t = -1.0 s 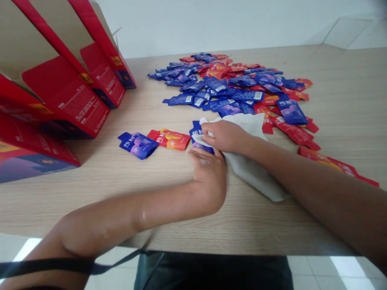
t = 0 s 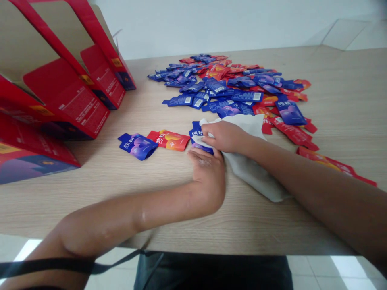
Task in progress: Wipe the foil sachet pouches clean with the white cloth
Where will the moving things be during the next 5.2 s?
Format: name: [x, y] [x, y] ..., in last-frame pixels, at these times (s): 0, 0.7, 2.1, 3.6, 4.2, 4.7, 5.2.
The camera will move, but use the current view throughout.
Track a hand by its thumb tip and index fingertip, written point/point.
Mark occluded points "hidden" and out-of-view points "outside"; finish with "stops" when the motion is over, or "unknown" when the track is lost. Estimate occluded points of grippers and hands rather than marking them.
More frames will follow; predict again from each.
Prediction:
right hand: [203, 139]/[206, 140] [205, 133]/[208, 133] [202, 139]/[206, 139] [205, 135]/[208, 135] [201, 141]/[205, 141] [208, 132]/[211, 132] [203, 139]/[206, 139]

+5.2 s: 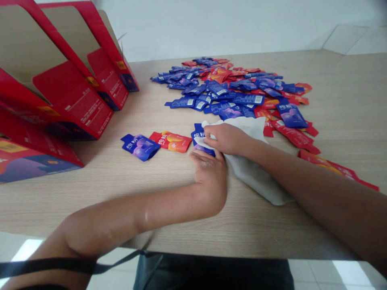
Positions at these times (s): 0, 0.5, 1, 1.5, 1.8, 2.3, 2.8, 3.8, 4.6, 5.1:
right hand: [205, 140]/[208, 141] [212, 132]/[214, 133] [206, 139]/[209, 139] [211, 131]/[214, 131] [204, 141]/[207, 141] [208, 136]/[211, 135] [204, 143]/[206, 142] [203, 141]/[207, 141] [201, 141]/[202, 139] [207, 133]/[210, 133]

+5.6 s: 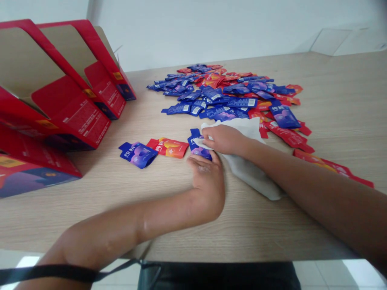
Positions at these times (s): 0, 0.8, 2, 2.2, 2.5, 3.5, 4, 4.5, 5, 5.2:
right hand: [204, 142]/[207, 142] [205, 140]/[208, 140] [204, 138]/[207, 137] [199, 148]/[202, 147] [201, 145]/[205, 145] [203, 144]/[207, 144] [200, 144]/[203, 143] [202, 144]/[206, 144] [201, 146]/[204, 145] [202, 148]/[206, 148]

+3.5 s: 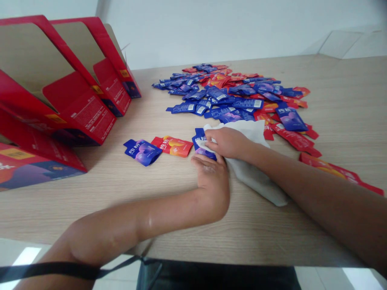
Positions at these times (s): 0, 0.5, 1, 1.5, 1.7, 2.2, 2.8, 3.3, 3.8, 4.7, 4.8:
right hand: [207, 143]/[210, 143] [204, 144]/[207, 143] [206, 144]/[210, 144] [205, 145]/[208, 145] [206, 147]/[209, 148] [213, 138]/[216, 138] [203, 149]/[207, 149] [210, 138]/[211, 135] [204, 147]/[206, 146] [203, 150]/[205, 149] [203, 149]/[205, 149]

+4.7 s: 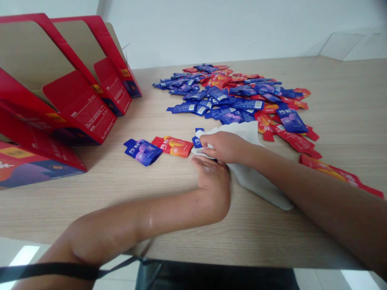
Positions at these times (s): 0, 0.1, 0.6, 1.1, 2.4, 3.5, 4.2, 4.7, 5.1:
white cloth: [244, 168] [245, 169] [251, 162] [244, 168] [246, 168] [245, 168] [244, 165] [245, 167] [250, 162]
left hand: [211, 166]/[205, 156] [211, 165]/[205, 156] [211, 166]/[214, 151] [212, 165]/[206, 155] [212, 166]/[209, 155] [212, 165]/[207, 154] [212, 165]/[211, 152] [211, 166]/[209, 155] [211, 167]/[214, 152]
right hand: [203, 151]/[205, 150] [204, 150]/[206, 149] [212, 138]/[214, 136] [204, 150]/[206, 150] [206, 148]/[209, 147] [205, 148]/[208, 147] [206, 141]/[208, 139] [205, 147]/[208, 146] [213, 139]/[215, 137]

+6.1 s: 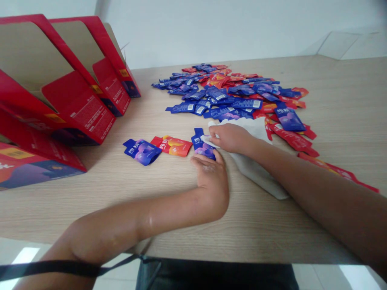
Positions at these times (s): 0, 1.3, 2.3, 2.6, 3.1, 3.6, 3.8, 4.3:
right hand: [210, 140]/[213, 140] [210, 139]/[214, 139] [204, 145]/[208, 145] [212, 137]/[215, 138] [203, 148]/[208, 148] [209, 140]/[213, 140] [212, 136]/[215, 136] [203, 149]/[207, 149]

